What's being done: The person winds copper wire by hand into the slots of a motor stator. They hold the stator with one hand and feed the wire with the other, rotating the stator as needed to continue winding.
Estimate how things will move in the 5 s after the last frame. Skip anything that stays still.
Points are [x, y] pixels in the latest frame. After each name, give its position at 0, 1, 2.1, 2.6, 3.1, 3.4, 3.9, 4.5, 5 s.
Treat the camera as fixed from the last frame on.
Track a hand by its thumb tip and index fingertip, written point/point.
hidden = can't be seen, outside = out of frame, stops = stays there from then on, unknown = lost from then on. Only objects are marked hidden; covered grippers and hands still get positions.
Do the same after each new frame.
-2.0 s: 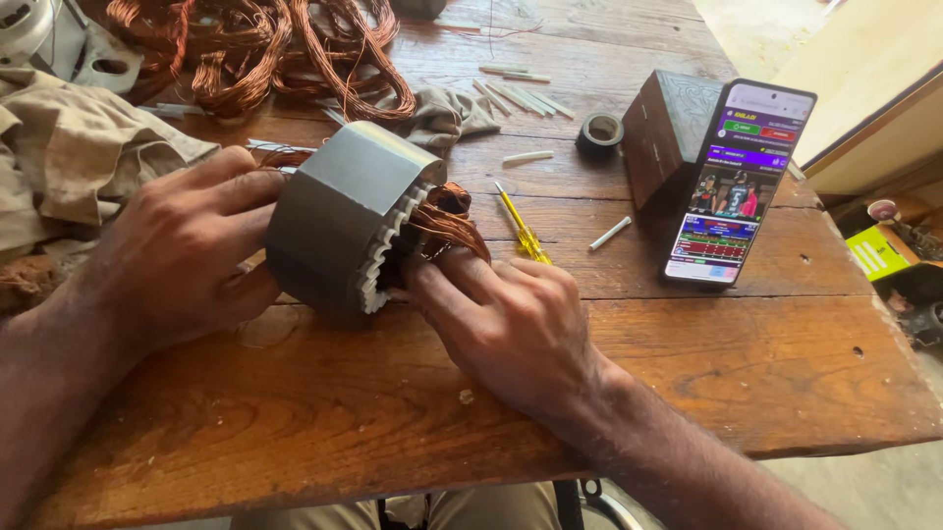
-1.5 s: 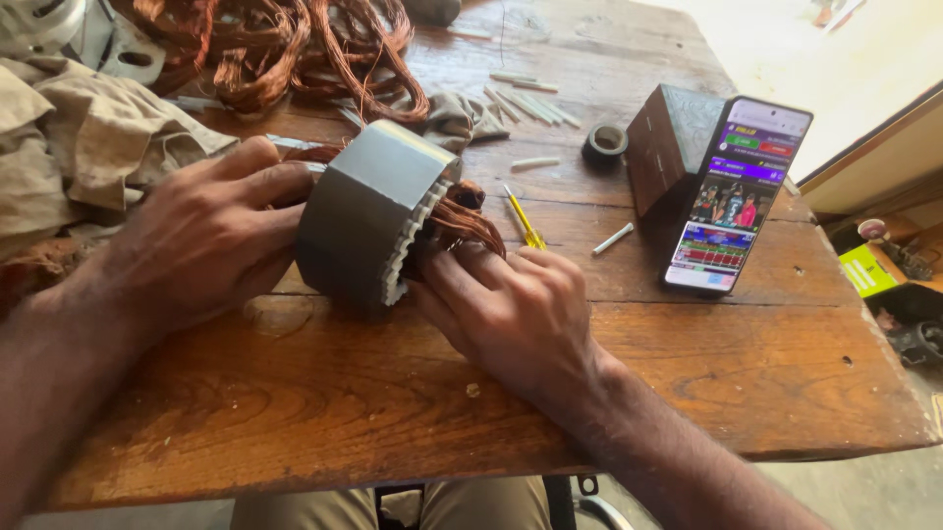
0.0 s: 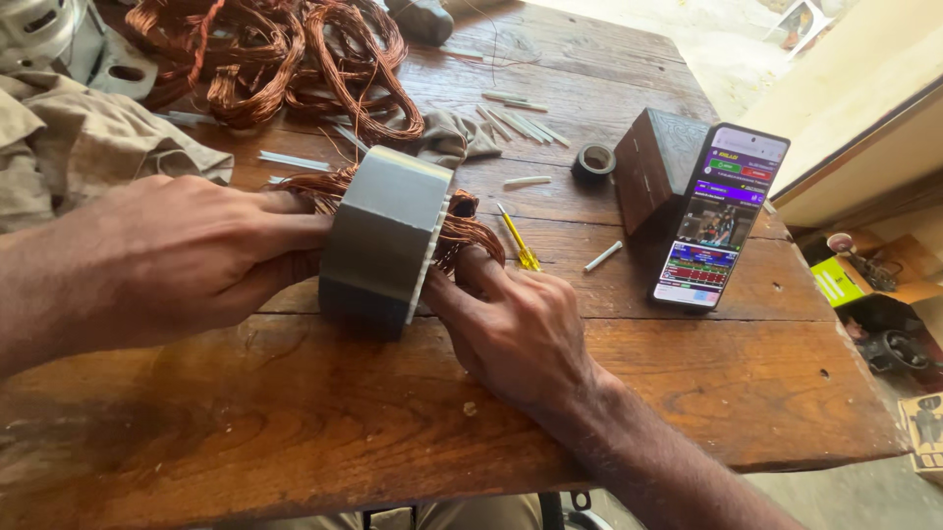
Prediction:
copper wire coil: [469, 237] [473, 243] [444, 266] [442, 266] [444, 271] stops
left hand: [304, 270]/[332, 244] [284, 263]/[349, 241] [336, 237]/[338, 223] [338, 234]/[335, 221] [330, 235]/[339, 204] [312, 244]/[343, 211] [343, 243]/[331, 227] [345, 250]/[339, 224] [351, 252]/[348, 239]
right hand: [447, 295]/[414, 261] [443, 308]/[434, 277] [429, 326]/[434, 299] [419, 324]/[420, 295] [417, 333]/[436, 293] [420, 332]/[438, 294] [425, 331]/[443, 303] [432, 333]/[434, 291] [427, 335]/[416, 286]

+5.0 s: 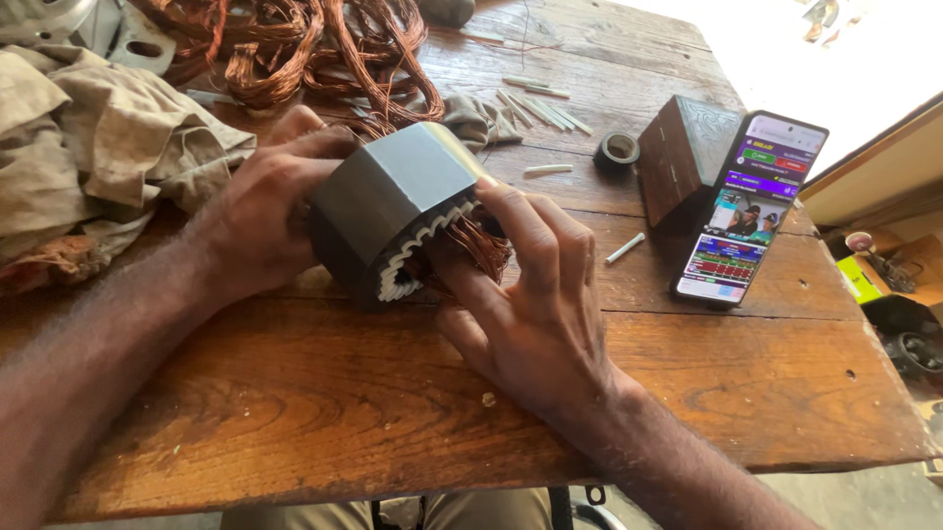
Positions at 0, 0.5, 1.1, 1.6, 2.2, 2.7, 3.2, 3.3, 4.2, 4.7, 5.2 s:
copper wire coil: [476, 244] [477, 245] [466, 239] [458, 233] [478, 243] [483, 242] [481, 250] [482, 250] [478, 249] stops
left hand: [376, 222]/[373, 209] [375, 228]/[374, 216] [363, 228]/[368, 208] [343, 222]/[356, 188] [340, 214]/[336, 215] [319, 194]/[312, 193] [334, 210]/[351, 197] [343, 209]/[346, 212] [313, 193]/[318, 198] [336, 214]/[351, 177] [343, 232]/[348, 209]
right hand: [453, 310]/[444, 257] [449, 309]/[448, 261] [435, 288]/[418, 258] [442, 300]/[444, 274] [430, 331]/[457, 276] [442, 317]/[463, 274] [447, 302]/[435, 271] [450, 297]/[433, 270] [428, 314]/[456, 290] [448, 328]/[468, 288] [457, 320]/[465, 287]

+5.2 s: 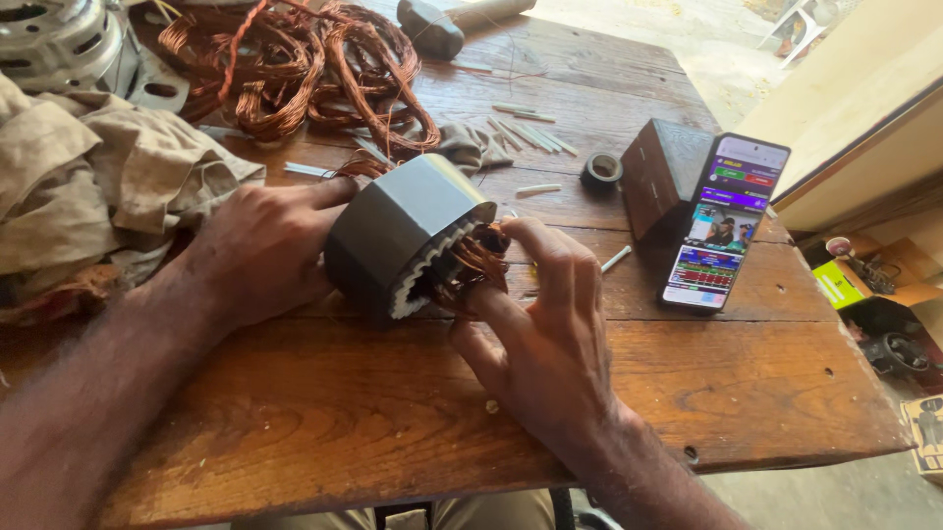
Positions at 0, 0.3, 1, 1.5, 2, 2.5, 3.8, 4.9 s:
left hand: [356, 249]/[359, 228] [361, 252]/[360, 226] [361, 253]/[357, 251] [370, 260]/[370, 229] [373, 267]/[372, 233] [359, 256]/[357, 223] [359, 261]/[378, 226] [338, 256]/[379, 219]

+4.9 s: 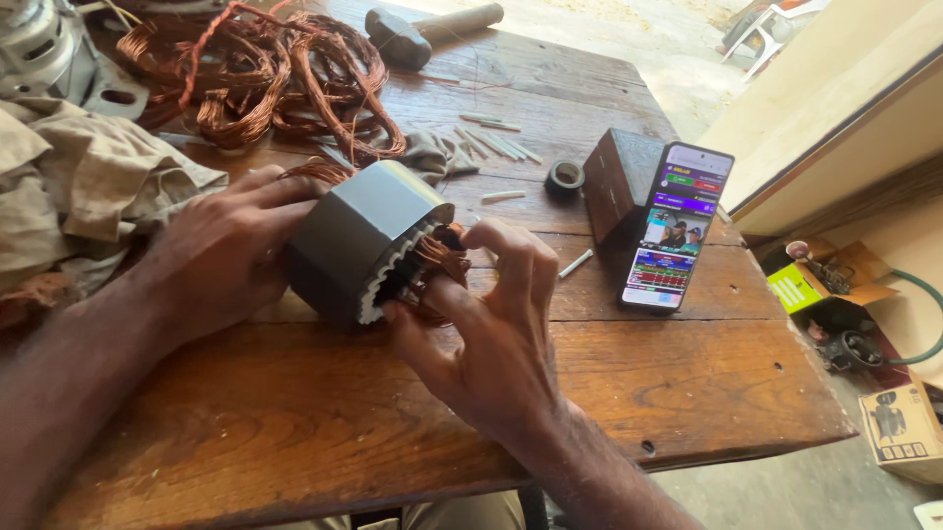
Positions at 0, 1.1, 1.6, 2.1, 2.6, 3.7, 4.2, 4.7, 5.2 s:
copper wire coil: [439, 259] [440, 282] [440, 270] [443, 260] [442, 270] stops
left hand: [289, 256]/[330, 218] [297, 248]/[320, 226] [286, 237]/[316, 218] [304, 257]/[331, 225] [298, 243]/[315, 234] [295, 245]/[313, 230] [315, 264]/[321, 254] [313, 273]/[322, 253] [313, 277]/[311, 256]
right hand: [397, 323]/[419, 300] [410, 307]/[409, 290] [416, 313]/[410, 287] [396, 321]/[422, 310] [411, 330]/[406, 299] [417, 329]/[425, 295] [411, 332]/[419, 291] stops

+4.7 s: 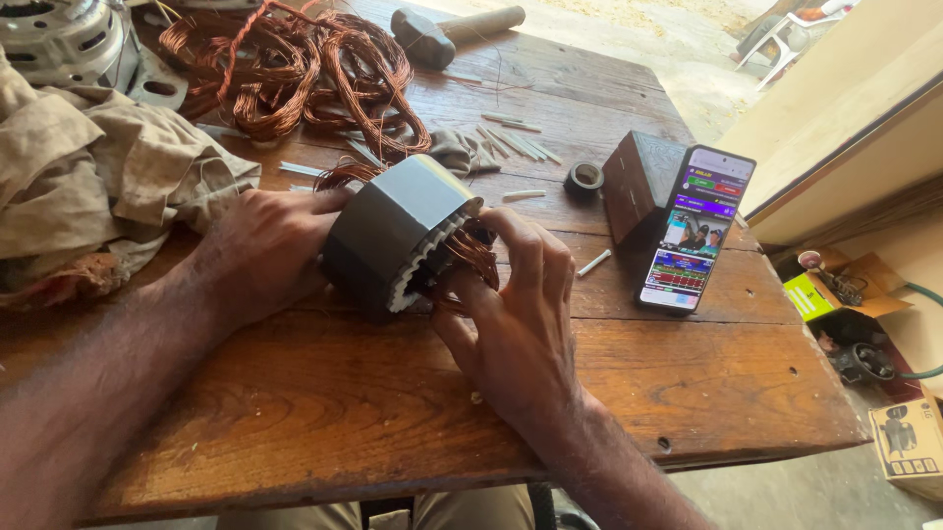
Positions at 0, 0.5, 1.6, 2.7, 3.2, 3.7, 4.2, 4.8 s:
left hand: [345, 259]/[355, 240] [345, 263]/[344, 242] [336, 281]/[386, 229] [336, 284]/[387, 278] [334, 281]/[402, 257] [328, 281]/[383, 238] [335, 258]/[381, 212] [348, 262]/[375, 251]
right hand: [435, 319]/[450, 280] [438, 318]/[457, 279] [442, 291]/[442, 264] [446, 301]/[448, 275] [443, 304]/[448, 276] [447, 298]/[447, 272] [446, 316]/[455, 274] [453, 319]/[453, 276]

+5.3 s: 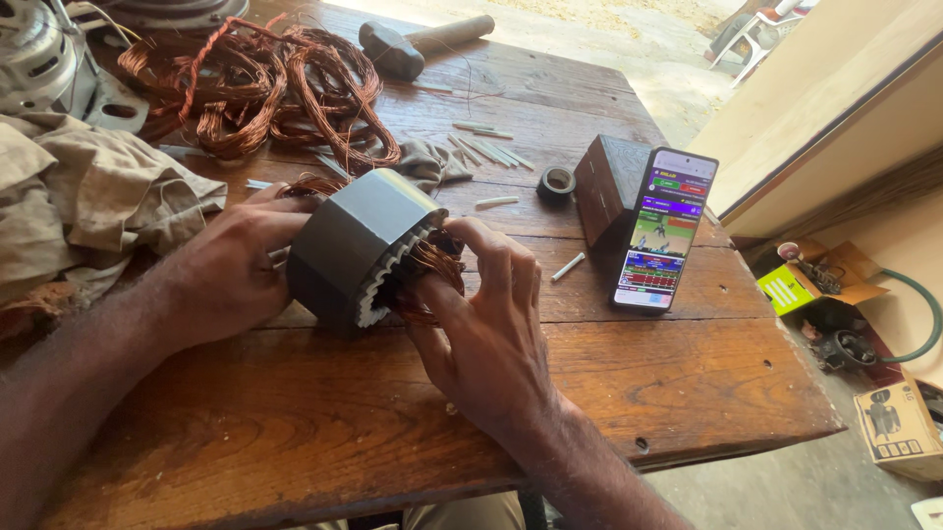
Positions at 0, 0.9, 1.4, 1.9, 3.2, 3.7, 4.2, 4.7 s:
left hand: [308, 275]/[330, 265] [304, 272]/[325, 275] [310, 275]/[334, 268] [297, 270]/[326, 261] [302, 272]/[334, 263] [309, 292]/[328, 252] [308, 280]/[309, 242] [300, 252]/[303, 233]
right hand: [415, 318]/[416, 282] [415, 318]/[419, 286] [421, 331]/[423, 284] [417, 331]/[424, 290] [389, 322]/[417, 308] [396, 322]/[424, 307] [395, 326]/[423, 310] [397, 322]/[430, 313]

